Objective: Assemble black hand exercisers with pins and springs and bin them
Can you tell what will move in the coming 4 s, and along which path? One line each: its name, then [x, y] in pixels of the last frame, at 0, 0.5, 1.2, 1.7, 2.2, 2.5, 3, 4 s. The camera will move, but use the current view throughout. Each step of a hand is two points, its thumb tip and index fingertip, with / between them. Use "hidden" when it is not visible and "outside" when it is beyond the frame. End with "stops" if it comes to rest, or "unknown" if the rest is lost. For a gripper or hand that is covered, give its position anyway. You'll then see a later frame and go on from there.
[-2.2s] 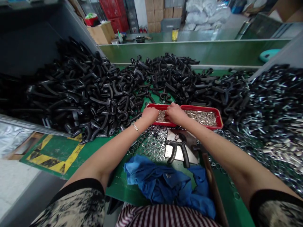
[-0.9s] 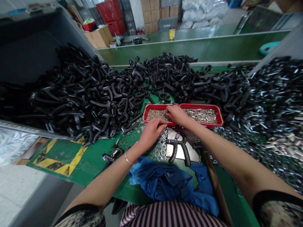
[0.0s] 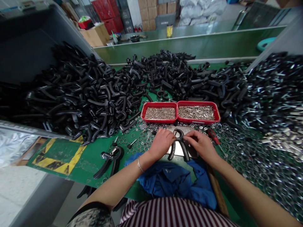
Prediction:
wooden-handled claw hammer: [212, 177] [212, 177] [212, 177] [212, 177] [212, 177] [212, 177] [205, 168] [193, 151]
left hand: [176, 139]/[174, 138] [175, 139]/[173, 138] [175, 138]/[174, 139] [176, 137]/[173, 138] [172, 132]/[173, 132] [162, 109]/[164, 111] [155, 109]/[156, 109] [167, 127]/[168, 129]
right hand: [184, 137]/[186, 139] [177, 140]/[177, 140] [177, 140]/[177, 141] [186, 140]/[185, 140] [180, 138]/[181, 139] [176, 140]/[177, 141] [203, 163]/[211, 163] [196, 148]/[199, 156]

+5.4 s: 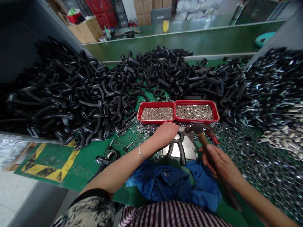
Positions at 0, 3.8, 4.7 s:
black hand exerciser: [177, 144] hidden [107, 164]
wooden-handled claw hammer: [213, 160] [219, 181] [219, 181]
black exerciser handle with socket: hidden [139, 134] [169, 147]
left hand: [176, 131]/[175, 132] [136, 134]/[139, 134] [181, 153]/[177, 146]

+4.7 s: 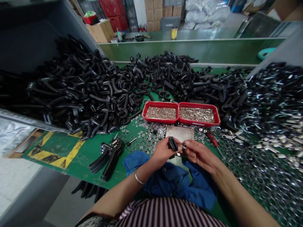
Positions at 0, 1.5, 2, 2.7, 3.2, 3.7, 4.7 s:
black exerciser handle with socket: [172, 144] [162, 142] [171, 144] [182, 154] [173, 142] [182, 148] [181, 144]
silver metal spring: [180, 148] [160, 124] [166, 129] [182, 143] [167, 126] [181, 132] [178, 131]
left hand: [184, 150]/[180, 144] [168, 132]/[169, 135] [177, 133]/[178, 136] [187, 144]/[188, 146] [176, 130]/[178, 135] [189, 134]/[189, 139] [185, 133]/[183, 137]
right hand: [187, 143]/[186, 147] [221, 162]/[218, 160] [220, 152]/[219, 152] [187, 153]/[189, 151] [235, 134]/[234, 134] [241, 124]/[241, 122] [190, 144]/[190, 145]

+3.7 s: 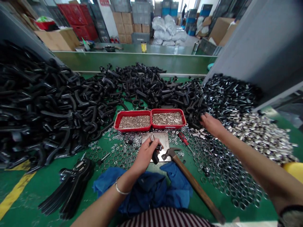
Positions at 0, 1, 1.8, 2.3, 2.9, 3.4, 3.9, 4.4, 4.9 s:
black exerciser handle with socket: [155, 153] [152, 150] [152, 151] [153, 159] [152, 152] [150, 147] stops
silver metal spring: [152, 137] [150, 138] [149, 142] [153, 150] [159, 142] stops
bunch of metal rings: [227, 170] [227, 170] [227, 170] [227, 170] [227, 170] [229, 163] [220, 153] [222, 155] [210, 155]
left hand: [159, 138]/[160, 144] [155, 138]/[154, 142] [152, 144]/[154, 145] [152, 148]/[153, 149] [159, 144]/[156, 144] [223, 196]/[226, 193] [245, 193]/[244, 188] [224, 180]/[230, 176] [183, 162]/[188, 159]
right hand: [202, 122]/[202, 120] [160, 149]/[161, 149] [155, 152]/[156, 160] [154, 159]/[154, 167] [229, 203]/[253, 189] [247, 174]/[255, 164] [256, 162]/[266, 161] [269, 180]/[282, 175] [215, 153]/[218, 145]

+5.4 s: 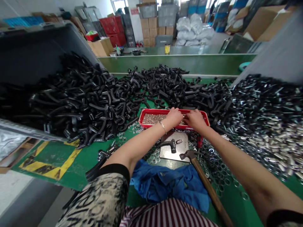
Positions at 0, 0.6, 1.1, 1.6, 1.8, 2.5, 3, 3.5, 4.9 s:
wooden-handled claw hammer: [205, 180] [205, 180] [207, 182] [211, 175] [214, 164] [202, 149] stops
black exerciser handle with socket: [168, 144] [168, 144] [171, 144] [170, 147] [170, 146] [180, 155] [185, 163] [188, 160] [187, 174]
black exerciser handle with hook: hidden hidden hidden hidden hidden hidden hidden [144, 91] [179, 161]
silver metal spring: [179, 142] [179, 142] [179, 141] [179, 141] [181, 142] [188, 143] [192, 148] [192, 141] [191, 161]
left hand: [181, 118]/[180, 120] [173, 127]/[175, 127] [172, 138]/[172, 138] [176, 141]/[173, 141] [178, 152]/[174, 133] [189, 165]/[177, 141] [147, 102]/[147, 100] [148, 96]/[145, 88] [185, 175]/[179, 158]
right hand: [185, 118]/[186, 120] [193, 141]/[191, 138] [198, 167]/[202, 171] [205, 171]/[197, 162] [205, 162]/[199, 149] [188, 148]/[182, 146] [189, 148]/[185, 148] [188, 143]/[186, 147] [182, 161]/[181, 166]

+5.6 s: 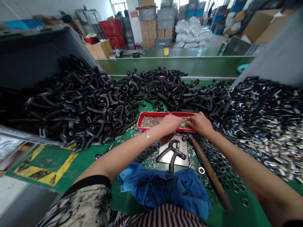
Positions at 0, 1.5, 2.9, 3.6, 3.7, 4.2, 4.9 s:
wooden-handled claw hammer: [207, 166] [207, 166] [212, 173] [229, 179] [224, 183] stops
black exerciser handle with socket: [174, 159] [174, 160] [177, 157] [168, 157] stops
black exerciser handle with hook: [168, 149] [172, 148] [172, 148] [177, 154] stops
red-handled screwdriver: [195, 145] [195, 145] [195, 145] [195, 145] [195, 145] [197, 136] [182, 138]
silver metal spring: [178, 145] [179, 146] [180, 147] [169, 142] stops
left hand: [180, 126]/[178, 126] [176, 147]/[175, 148] [175, 158]/[171, 141] [169, 152]/[168, 144] [170, 153]/[169, 145] stops
right hand: [188, 123]/[190, 124] [182, 140]/[182, 142] [194, 158]/[193, 158] [210, 151]/[215, 155] [201, 146]/[205, 150] [192, 139]/[196, 137] [179, 139]/[181, 138]

